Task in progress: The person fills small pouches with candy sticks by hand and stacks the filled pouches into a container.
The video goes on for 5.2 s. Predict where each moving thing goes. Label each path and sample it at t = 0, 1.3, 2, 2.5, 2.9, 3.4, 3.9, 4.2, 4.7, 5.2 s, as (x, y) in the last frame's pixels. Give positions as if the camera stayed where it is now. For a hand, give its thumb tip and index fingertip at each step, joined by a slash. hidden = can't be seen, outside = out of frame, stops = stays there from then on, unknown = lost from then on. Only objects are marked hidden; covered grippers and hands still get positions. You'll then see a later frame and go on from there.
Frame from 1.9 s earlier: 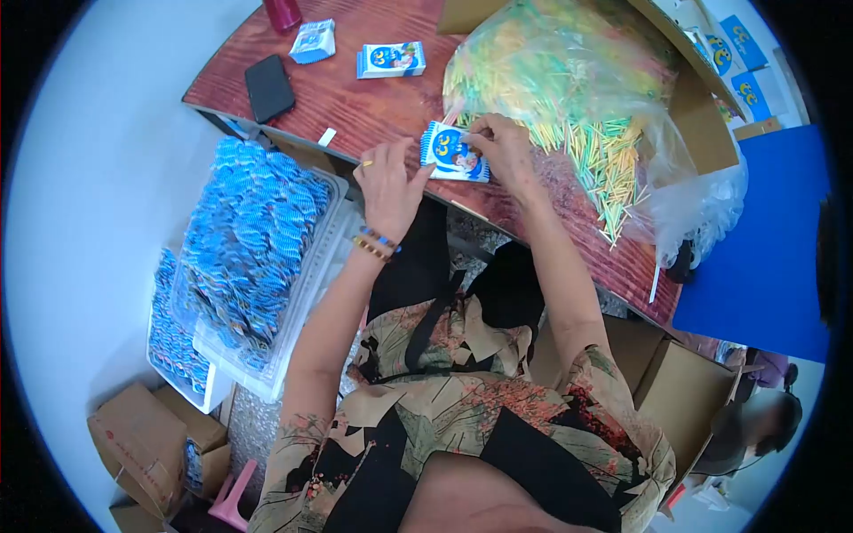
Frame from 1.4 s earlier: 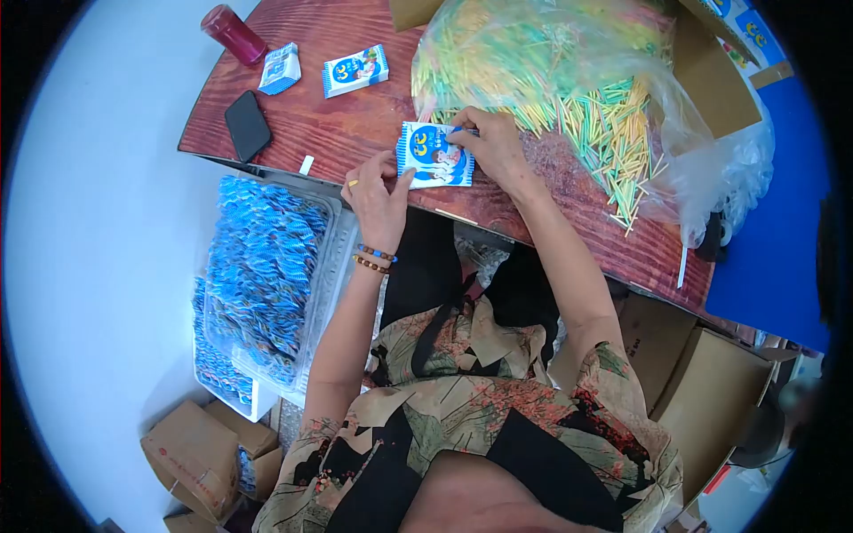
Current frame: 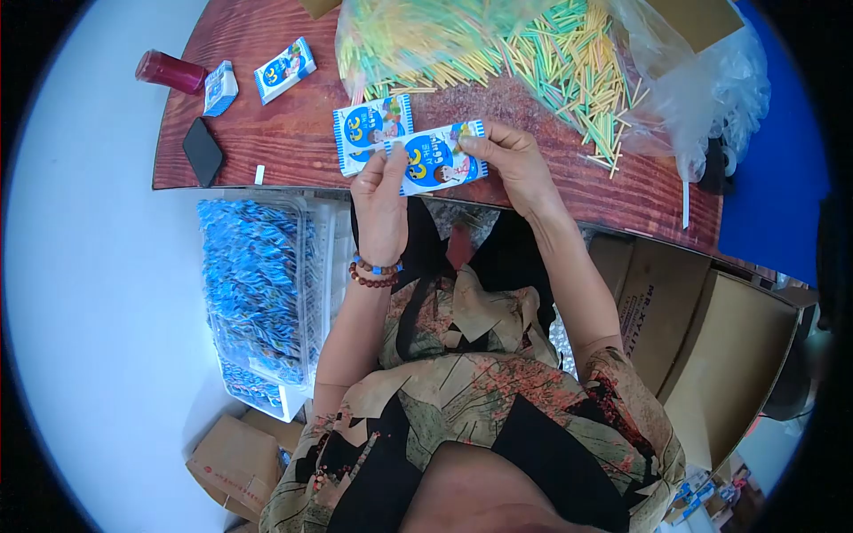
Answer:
blue and white candy pouch: (437, 159) (373, 165) (363, 169) (446, 149) (461, 153) (475, 137) stops
left hand: (402, 150)/(412, 142) (341, 171)/(360, 164) (328, 177)/(350, 169) (412, 142)/(429, 143) (429, 142)/(446, 143) (437, 131)/(459, 145) (442, 136)/(463, 150) (435, 135)/(453, 154) (436, 134)/(454, 148) (435, 135)/(459, 147)
right hand: (464, 142)/(455, 138) (416, 191)/(417, 179) (419, 179)/(420, 174) (481, 163)/(478, 141) (477, 168)/(461, 152) (499, 165)/(497, 142) (500, 165)/(507, 150) (533, 152)/(531, 138) (601, 57)/(614, 64) (590, 46)/(609, 56)

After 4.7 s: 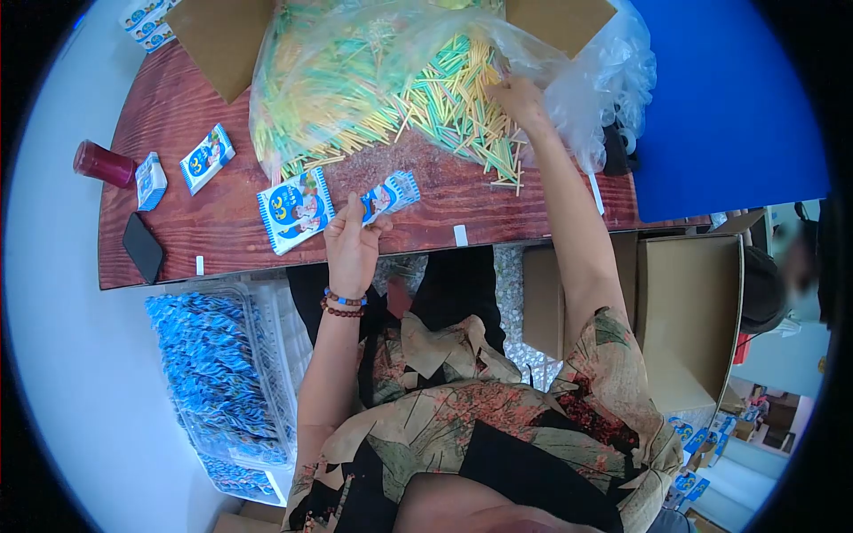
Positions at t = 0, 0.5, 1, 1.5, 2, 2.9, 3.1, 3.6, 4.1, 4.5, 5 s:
blue and white candy pouch: (386, 197) (391, 197) (392, 199) (392, 199) (392, 199) (379, 191) (376, 189) (370, 190) (367, 190) stops
bunch of yellow candy sticks: hidden hidden hidden (494, 80) (485, 89) (448, 131) (433, 145) (409, 163) (378, 175) (367, 161) hidden
left hand: (351, 200)/(369, 209) (350, 200)/(373, 206) (353, 201)/(373, 207) (355, 201)/(375, 202) (355, 201)/(375, 204) (342, 198)/(361, 208) (341, 197)/(359, 205) (338, 198)/(357, 199) (335, 200)/(353, 202) stops
right hand: (487, 88)/(501, 90) (477, 80)/(497, 84) (485, 87)/(492, 89) (496, 94)/(495, 85) (477, 98)/(478, 88) (449, 120)/(426, 118) (424, 138)/(409, 135) (400, 154)/(388, 147) (379, 164)/(355, 137) (363, 169)/(347, 132) (376, 150)/(353, 124)

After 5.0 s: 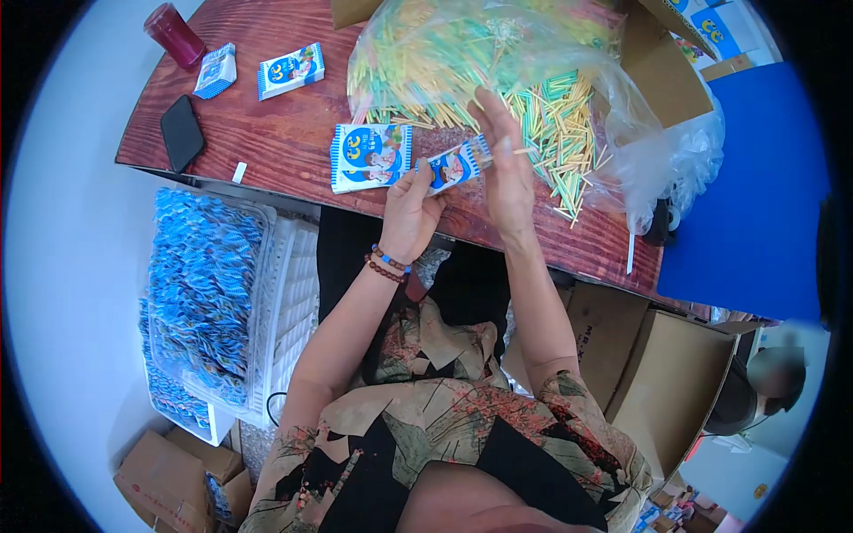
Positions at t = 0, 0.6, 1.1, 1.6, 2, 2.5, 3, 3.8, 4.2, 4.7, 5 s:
blue and white candy pouch: (453, 167) (456, 156) (455, 172) (420, 193) (285, 98) stops
blue and white candy pouch: (372, 152) (372, 152) (372, 152) (372, 152) (372, 152) (372, 152) (372, 152) (444, 210) (490, 214) (503, 204) (498, 200)
left hand: (419, 163)/(438, 169) (423, 165)/(438, 158) (433, 177)/(433, 161) (420, 219)/(420, 206) (274, 100)/(280, 102) (285, 110)/(260, 95) (353, 142)/(346, 132) (442, 211)/(438, 196) (489, 183)/(496, 183) (491, 164)/(500, 167) (508, 172)/(514, 174)
right hand: (506, 136)/(481, 102) (477, 159)/(469, 151) (473, 176)/(465, 174) (454, 214)/(448, 211) (508, 199)/(508, 202) (502, 195)/(504, 197) (499, 204)/(503, 202) (498, 209)/(481, 190) (532, 216)/(519, 209) (542, 220)/(532, 212) (532, 203)/(526, 201)

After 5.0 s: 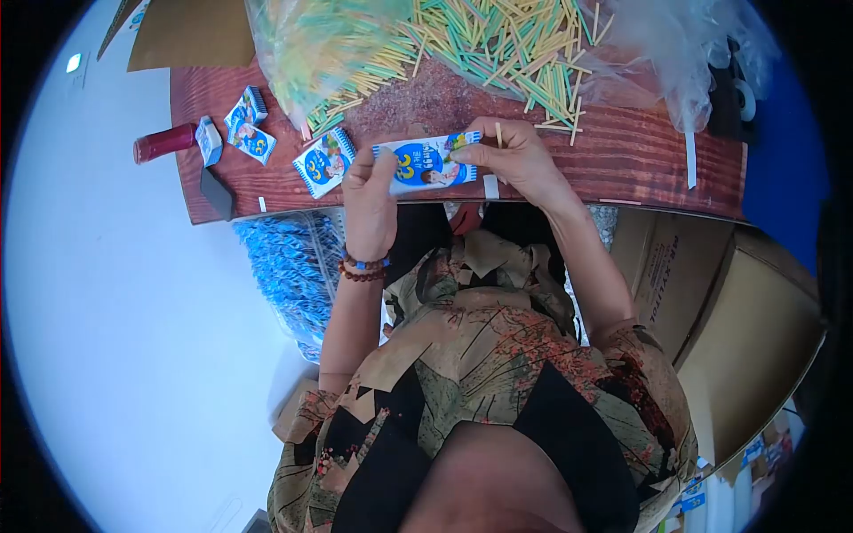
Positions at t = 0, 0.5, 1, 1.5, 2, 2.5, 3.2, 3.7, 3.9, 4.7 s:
blue and white candy pouch: (426, 163) (418, 175) (400, 172) stops
bunch of green and yellow candy sticks: hidden hidden hidden hidden hidden hidden (596, 79) (566, 32) (547, 36) hidden
left hand: (394, 148)/(406, 143) (398, 177)/(399, 164) (360, 176)/(372, 173) (359, 168)/(376, 170) stops
right hand: (459, 155)/(456, 153) (445, 166)/(449, 169) (432, 200)/(421, 176) (456, 104)/(461, 92) (547, 104)/(588, 86) (539, 81)/(579, 76) (582, 82)/(575, 73) (550, 33)/(544, 18) (535, 40)/(530, 30) (532, 71)/(512, 29)

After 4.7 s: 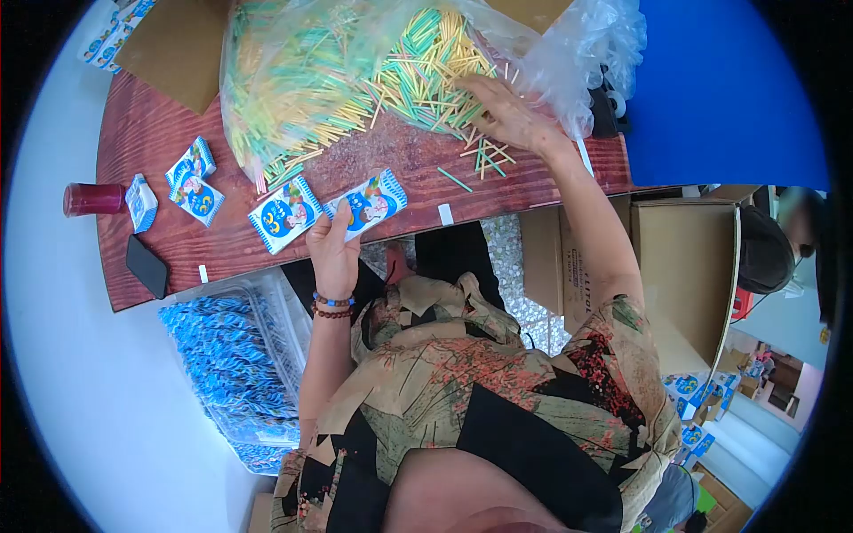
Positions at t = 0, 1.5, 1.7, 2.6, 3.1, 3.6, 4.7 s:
blue and white candy pouch: (367, 204) (365, 204) (366, 203) (368, 173) (370, 182) (358, 176) (312, 178)
bunch of green and yellow candy sticks: hidden (456, 80) (457, 82) (441, 121) (422, 147) hidden hidden
left hand: (340, 207)/(347, 202) (340, 205)/(347, 200) (339, 207)/(346, 202) (340, 181)/(363, 181) (343, 184)/(364, 181) (337, 177)/(354, 152) (321, 188)/(314, 163)
right hand: (472, 115)/(459, 83) (450, 89)/(451, 79) (454, 82)/(452, 78) (458, 109)/(445, 96) (423, 144)/(414, 133) (386, 152)/(367, 113) (329, 168)/(328, 167)

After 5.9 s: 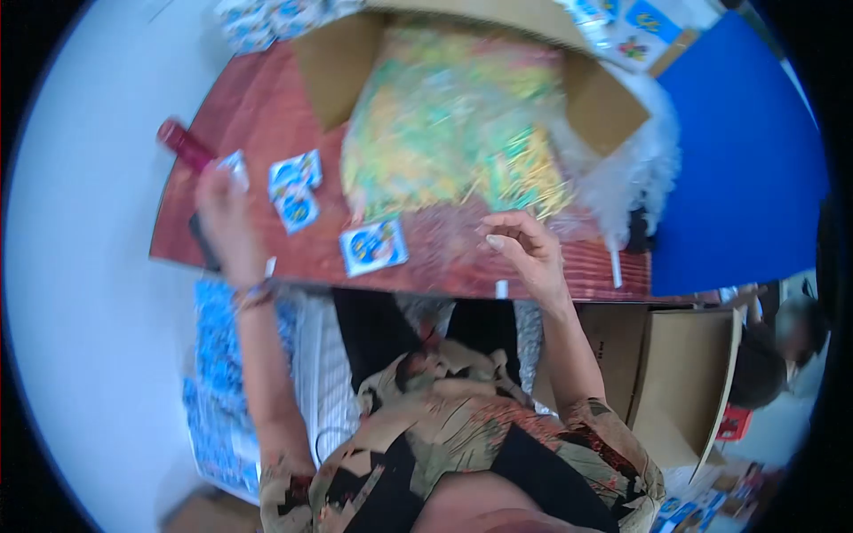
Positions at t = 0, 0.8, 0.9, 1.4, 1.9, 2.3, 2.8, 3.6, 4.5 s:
blue and white candy pouch: (373, 247) (373, 247) (373, 247) (373, 247) (373, 247) (373, 247) (373, 247) (368, 231) (403, 246)
left hand: (238, 174)/(224, 163) (285, 456)/(260, 455) (284, 435)/(267, 420) (297, 416)/(298, 394) (283, 446)/(289, 435) (248, 476)/(250, 470) (304, 244)/(296, 230) (352, 234)/(332, 230) (401, 239)/(403, 234)
right hand: (493, 243)/(488, 222) (766, 354)/(807, 267) (762, 342)/(797, 256) (750, 330)/(773, 269) (746, 320)/(764, 266) (720, 327)/(736, 289) (418, 235)/(417, 218) (391, 218)/(392, 214) (436, 244)/(443, 239)

